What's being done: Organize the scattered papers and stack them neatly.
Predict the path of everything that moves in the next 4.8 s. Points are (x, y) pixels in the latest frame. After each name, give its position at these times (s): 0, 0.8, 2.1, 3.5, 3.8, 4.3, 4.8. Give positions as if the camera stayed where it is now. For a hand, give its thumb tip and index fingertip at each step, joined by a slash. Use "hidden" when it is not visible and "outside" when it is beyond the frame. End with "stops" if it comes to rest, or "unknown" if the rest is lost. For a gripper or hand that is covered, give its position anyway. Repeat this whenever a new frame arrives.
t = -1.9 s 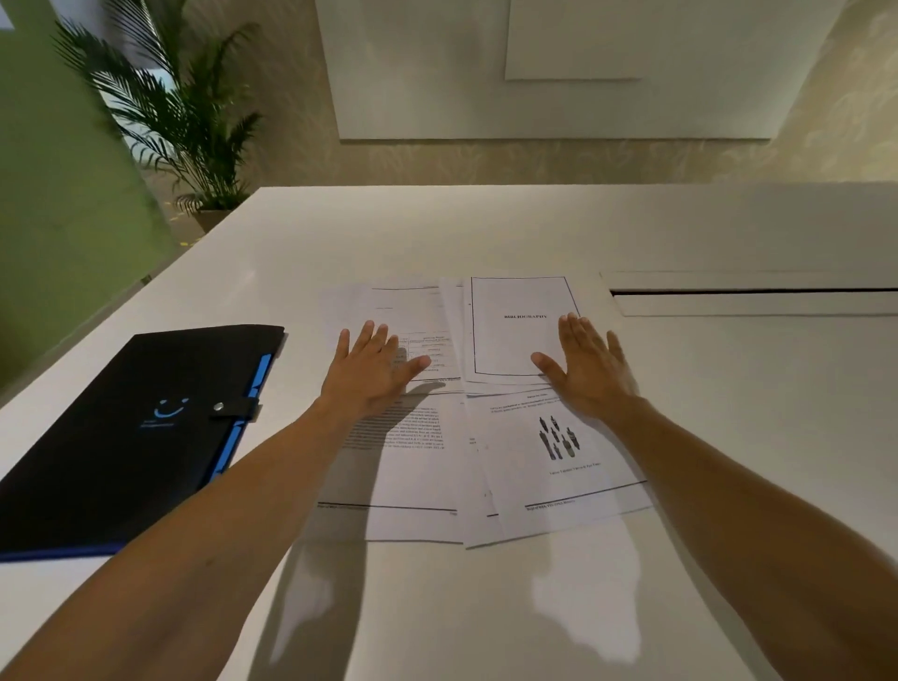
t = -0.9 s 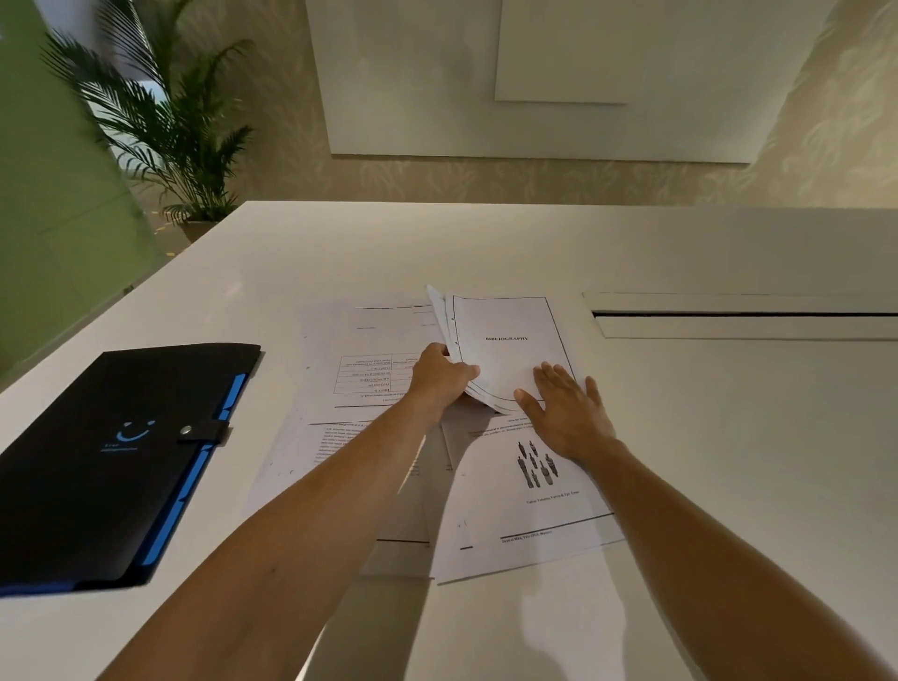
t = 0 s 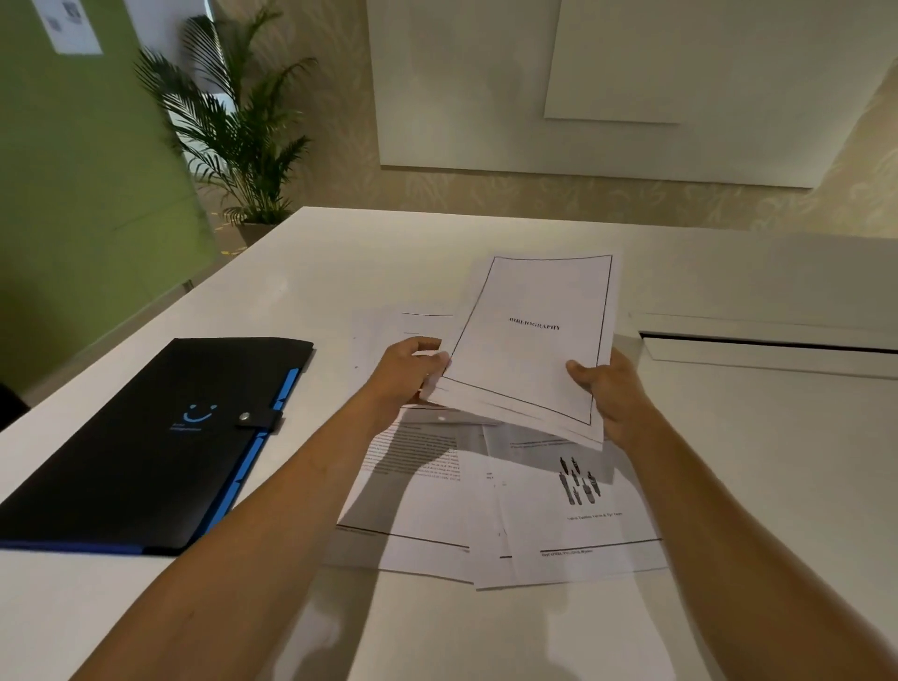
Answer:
stack of white printed papers: (528, 334) (465, 374) (461, 384) (491, 335) (490, 332) (493, 329) (517, 324)
left hand: (444, 356)/(443, 347) (385, 368)/(361, 374) (423, 390)/(410, 375) (439, 316)/(429, 286) (436, 319)/(428, 289) (429, 331)/(426, 301) (386, 343)/(375, 323)
right hand: (567, 368)/(570, 350) (511, 390)/(515, 372) (505, 387)/(509, 382) (546, 342)/(550, 312) (534, 344)/(548, 313) (539, 351)/(563, 318) (565, 347)/(577, 323)

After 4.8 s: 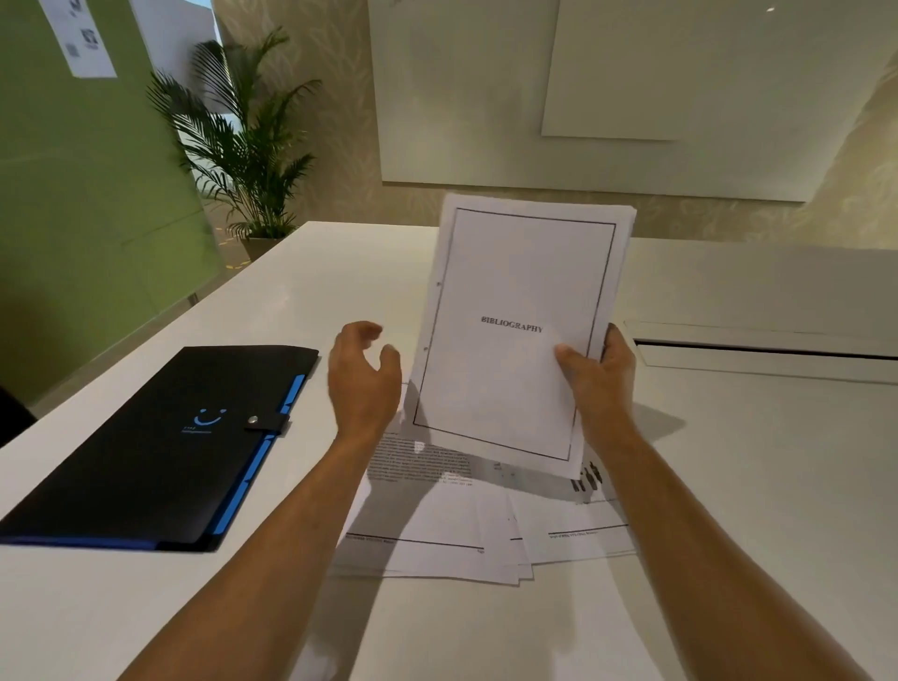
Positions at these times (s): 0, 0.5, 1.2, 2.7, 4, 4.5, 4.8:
stack of white printed papers: (514, 329) (566, 422) (517, 430) (501, 348) (492, 333) stops
left hand: (389, 347)/(379, 328) (415, 432)/(362, 403) (431, 413)/(379, 400) (458, 309)/(421, 263) (449, 326)/(439, 311) (452, 316)/(453, 314) (447, 302)/(427, 276)
right hand: (559, 350)/(570, 328) (608, 421)/(623, 392) (574, 430)/(588, 392) (560, 350)/(587, 296) (540, 379)/(550, 342) (550, 364)/(560, 334) (551, 337)/(604, 277)

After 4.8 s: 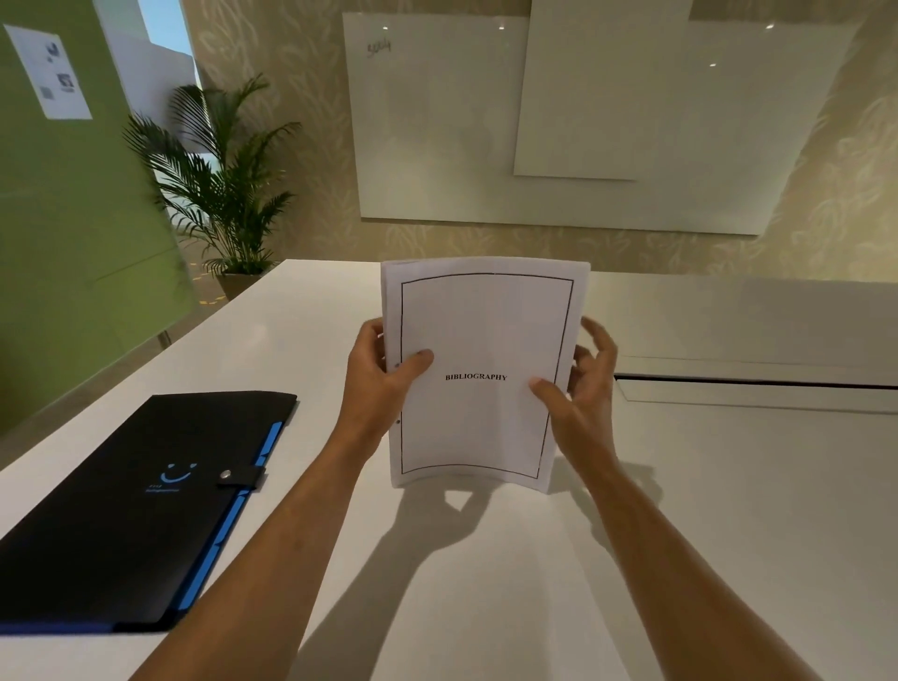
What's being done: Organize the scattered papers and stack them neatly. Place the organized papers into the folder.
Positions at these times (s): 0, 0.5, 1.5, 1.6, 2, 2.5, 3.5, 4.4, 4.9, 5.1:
black folder with blue smiley: (146, 496) (146, 496) (146, 496) (146, 496) (146, 496) (146, 496) (146, 496) (126, 502) (143, 492) (145, 491)
stack of white printed papers: (478, 374) (478, 376) (479, 376) (478, 375) (480, 374) (451, 394) (431, 462) (421, 462) stops
left hand: (430, 349)/(409, 323) (418, 305)/(413, 260) (409, 354)/(387, 305) (407, 381)/(395, 333) (407, 425)/(409, 398) (376, 423)/(369, 398) (362, 479)/(359, 483) (199, 490)/(222, 475) (218, 487)/(231, 489) (230, 483)/(238, 481)
right hand: (535, 381)/(582, 322) (544, 321)/(555, 262) (537, 353)/(547, 330) (535, 375)/(542, 351) (536, 429)/(536, 413) (519, 423)/(511, 408) (488, 480)/(504, 481) (225, 484)/(242, 476) (239, 465)/(250, 460) (234, 471)/(242, 458)

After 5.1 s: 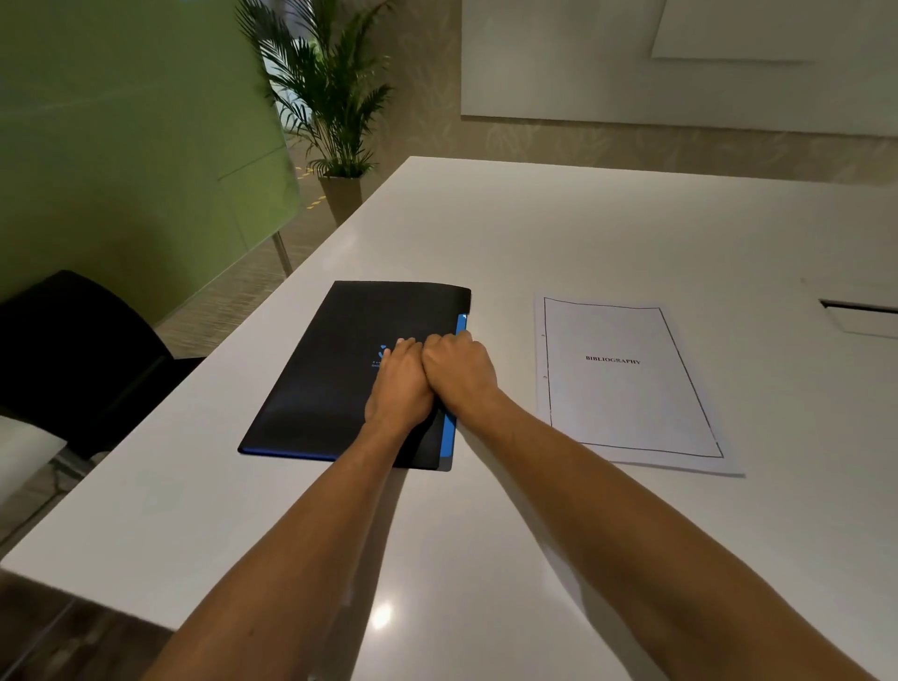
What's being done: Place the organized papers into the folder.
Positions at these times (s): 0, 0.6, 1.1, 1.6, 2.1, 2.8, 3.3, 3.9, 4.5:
black folder with blue smiley: (370, 365) (377, 367) (402, 353) (428, 346) (431, 358) (432, 359) (430, 358) (428, 357) (462, 359)
stack of white printed papers: (619, 369) (619, 369) (619, 369) (619, 369) (619, 369) (616, 372) (616, 370) (631, 319) (564, 336)
left hand: (427, 368)/(432, 367) (458, 370)/(443, 348) (475, 330)/(441, 303) (461, 317)/(441, 283) (475, 328)/(472, 332) (543, 388)/(491, 365) (545, 387)/(490, 361) (495, 365)/(484, 342) (526, 341)/(517, 332)
right hand: (433, 357)/(436, 347) (482, 348)/(486, 334) (519, 334)/(510, 326) (531, 323)/(527, 314) (555, 316)/(580, 298) (659, 362)/(690, 366) (675, 364)/(686, 357) (695, 338)/(700, 305) (618, 337)/(614, 308)

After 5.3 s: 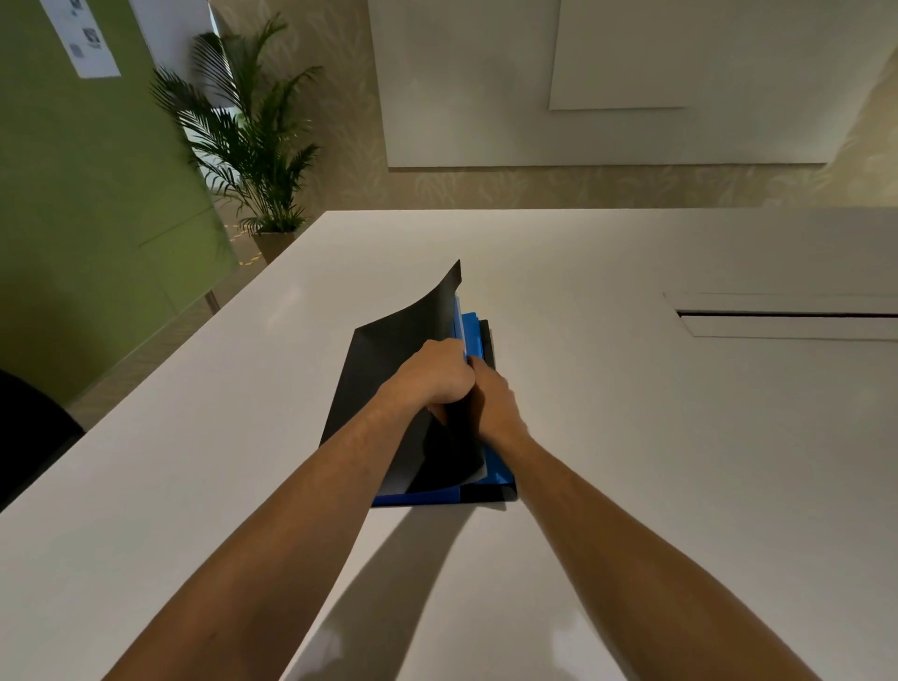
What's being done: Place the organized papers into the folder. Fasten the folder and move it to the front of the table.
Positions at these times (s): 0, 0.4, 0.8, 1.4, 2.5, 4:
black folder with blue smiley: (410, 407) (415, 408) (415, 410) (414, 409) (413, 408) (656, 257)
left hand: (467, 363)/(464, 356) (493, 391)/(489, 348) (493, 406)/(470, 391) (479, 403)/(475, 381) (393, 410)/(352, 388) (607, 262)/(596, 256)
right hand: (446, 376)/(457, 369) (521, 383)/(531, 360) (502, 383)/(503, 372) (486, 400)/(483, 388) (483, 427)/(512, 436) (707, 272)/(717, 270)

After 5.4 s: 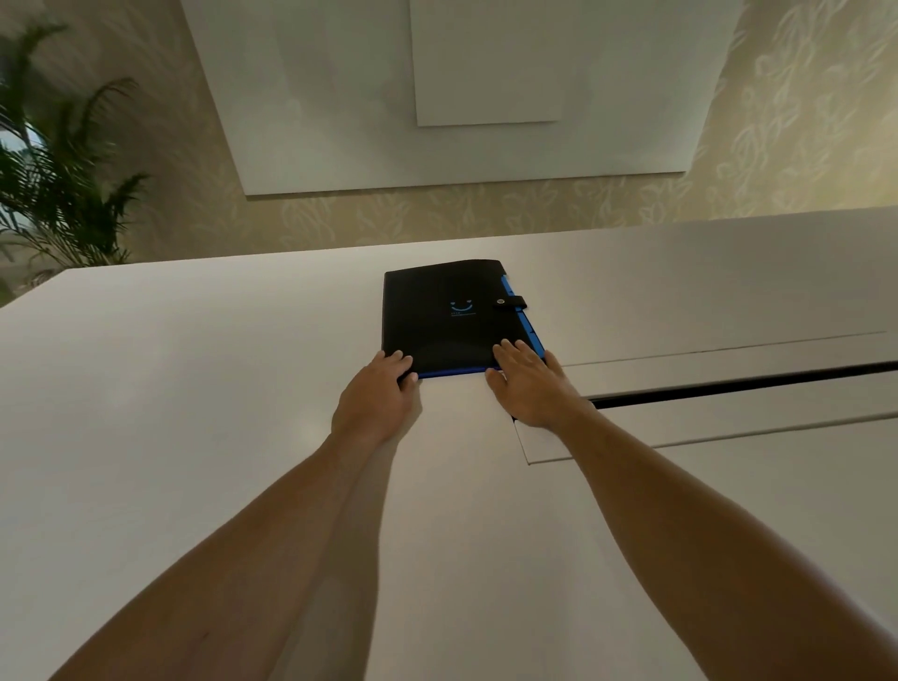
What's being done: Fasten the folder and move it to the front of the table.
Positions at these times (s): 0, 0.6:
left hand: (410, 370)/(407, 352) (399, 408)/(384, 375)
right hand: (492, 370)/(496, 346) (456, 392)/(473, 355)

